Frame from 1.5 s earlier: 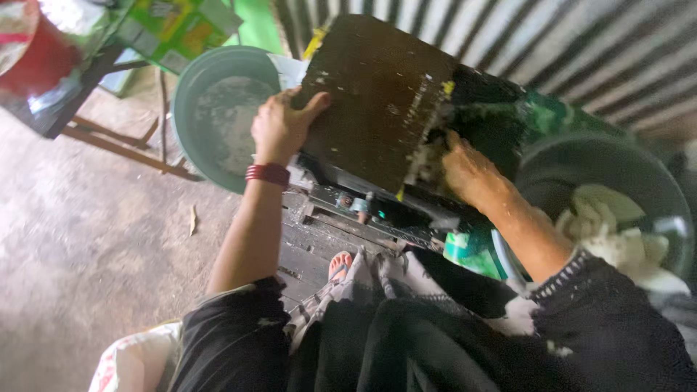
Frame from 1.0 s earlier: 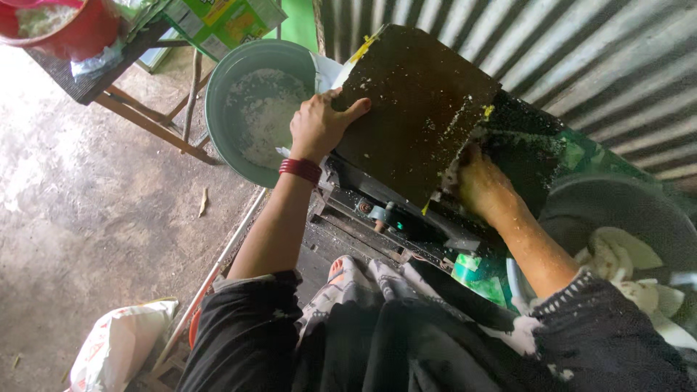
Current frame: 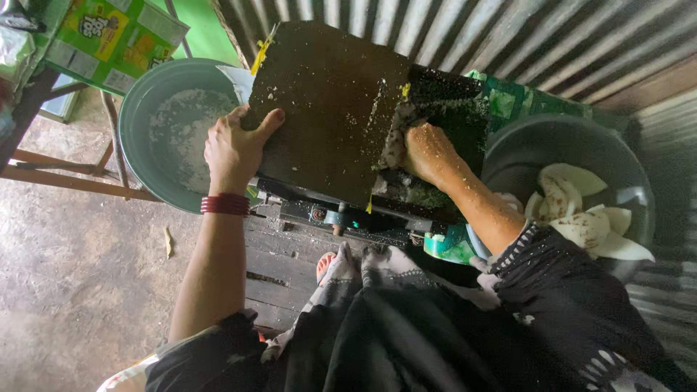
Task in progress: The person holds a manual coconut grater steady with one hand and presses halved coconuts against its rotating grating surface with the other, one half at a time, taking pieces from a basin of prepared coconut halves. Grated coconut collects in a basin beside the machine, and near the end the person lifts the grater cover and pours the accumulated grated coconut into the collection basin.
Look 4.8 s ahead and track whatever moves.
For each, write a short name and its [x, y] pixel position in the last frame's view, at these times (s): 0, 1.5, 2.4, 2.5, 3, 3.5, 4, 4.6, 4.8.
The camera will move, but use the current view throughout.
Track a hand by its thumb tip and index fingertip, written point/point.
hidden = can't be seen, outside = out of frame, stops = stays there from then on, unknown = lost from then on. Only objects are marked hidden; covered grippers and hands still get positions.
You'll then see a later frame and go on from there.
small white coconut piece: [396, 147] [394, 153] [392, 151] [414, 127] hidden hidden hidden hidden hidden
brown-speckled white coconut piece: hidden hidden hidden hidden hidden hidden hidden [454, 120] [425, 138]
left hand: [283, 114]/[243, 107] [284, 116]/[243, 109] [272, 122]/[244, 121] [271, 125]/[243, 126] [275, 113]/[249, 108] [275, 77]/[250, 95] [252, 60]/[229, 70] [284, 98]/[247, 89] [284, 102]/[245, 92]
right hand: [415, 153]/[419, 149] [412, 154]/[413, 156] [394, 148]/[397, 152] [415, 135]/[415, 127] [497, 196]/[497, 194] [452, 155]/[454, 149] unknown

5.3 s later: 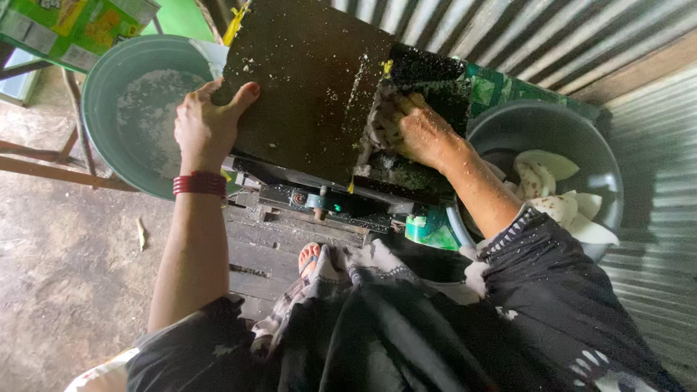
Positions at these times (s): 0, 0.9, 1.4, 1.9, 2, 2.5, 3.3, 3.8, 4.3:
brown-speckled white coconut piece: [386, 123] [380, 121] [382, 129] [375, 129] [374, 131] [384, 123] [378, 126] [374, 131] [378, 122]
right hand: [397, 140]/[396, 118] [391, 128]/[394, 111] [402, 140]/[407, 135] [393, 133]/[395, 133] [393, 130]/[397, 133] [381, 133]/[387, 115] [386, 122]/[397, 107] [380, 141]/[388, 126] [384, 127]/[390, 112]

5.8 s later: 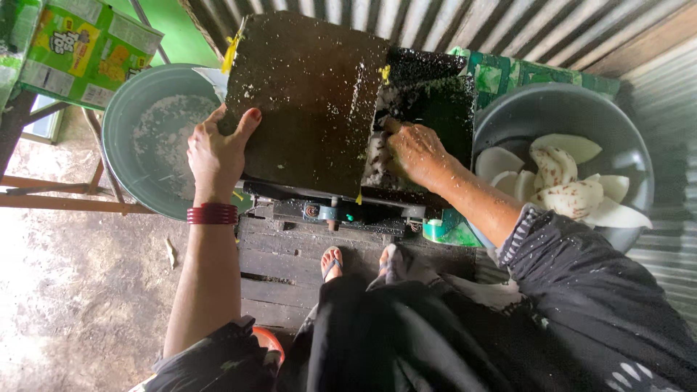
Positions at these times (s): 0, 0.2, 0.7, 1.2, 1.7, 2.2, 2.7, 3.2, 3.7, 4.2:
curved white coconut piece: [497, 163] [497, 163] [497, 163] [497, 163] [497, 163] [497, 163] [497, 163] [497, 163] [497, 163] [482, 121]
right hand: [400, 149]/[395, 146] [393, 156]/[396, 151] [388, 156]/[395, 145] [384, 157]/[397, 145] [381, 158]/[389, 145] [406, 145]/[411, 148] [389, 144]/[397, 142] [388, 144]/[389, 145] [507, 149]/[509, 130] [508, 121]/[508, 103]

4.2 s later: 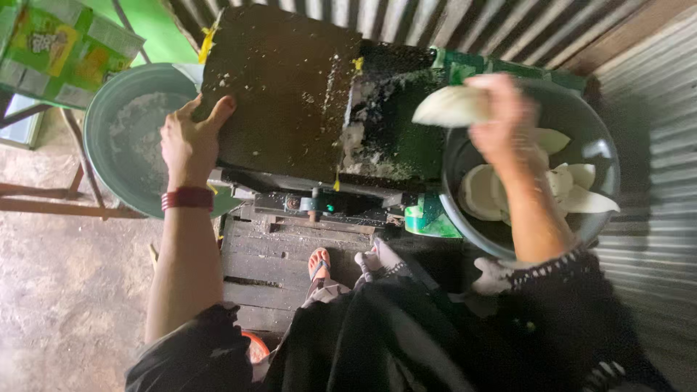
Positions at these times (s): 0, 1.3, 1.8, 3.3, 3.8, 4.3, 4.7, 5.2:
green plastic basin: [159, 140] [159, 140] [159, 140] [148, 124] [144, 134] [151, 139] [148, 134] [147, 140]
curved white coconut piece: [452, 108] [377, 128] [371, 133] hidden hidden hidden hidden [427, 123]
left hand: [233, 101]/[197, 99] [234, 93]/[198, 81] [231, 109]/[197, 88] [125, 172]/[114, 174] [102, 171]/[83, 168] [128, 192]/[90, 184] [112, 175]/[63, 164] [141, 191]/[71, 210]
right hand: [478, 108]/[476, 91] [379, 156]/[378, 97] [372, 152]/[373, 109] unknown

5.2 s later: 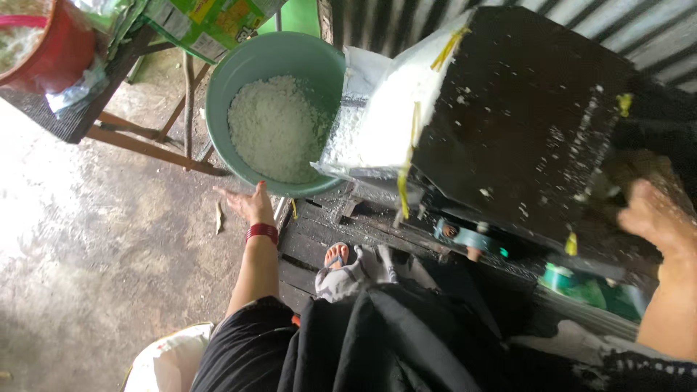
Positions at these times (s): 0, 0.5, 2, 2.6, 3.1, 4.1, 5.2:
curved white coconut piece: [625, 185] [564, 181] [547, 180] [547, 184] [558, 170] [539, 179] [538, 183]
left hand: [265, 172]/[200, 178] [437, 122]/[385, 74] [471, 131]/[416, 69] [464, 126]/[412, 74] [461, 127]/[412, 77] [464, 125]/[415, 76] [462, 127]/[414, 82]
right hand: [622, 217]/[627, 196] [582, 202]/[590, 186] [561, 190]/[569, 185] [549, 190]/[567, 153] [590, 188]/[587, 174] [544, 192]/[542, 172] [552, 195]/[548, 189]

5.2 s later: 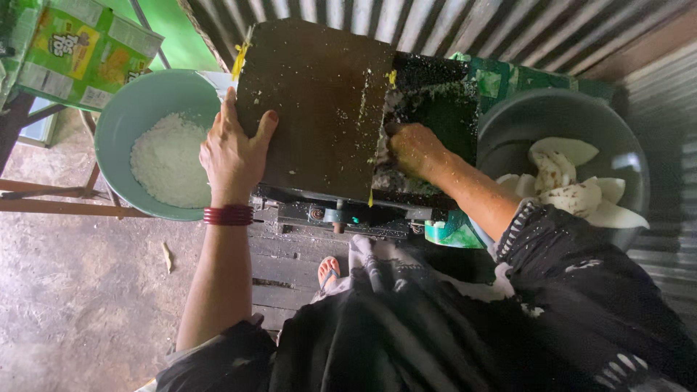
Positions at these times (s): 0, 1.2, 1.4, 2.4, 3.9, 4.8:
pointed white coconut wedge: [566, 150] [566, 155] [574, 111] [396, 118] [391, 121] [392, 139]
right hand: [399, 155]/[397, 151] [543, 145]/[554, 142] [571, 114]/[579, 112] [405, 129]/[398, 107] [403, 137]/[408, 125] [405, 153]/[407, 143]

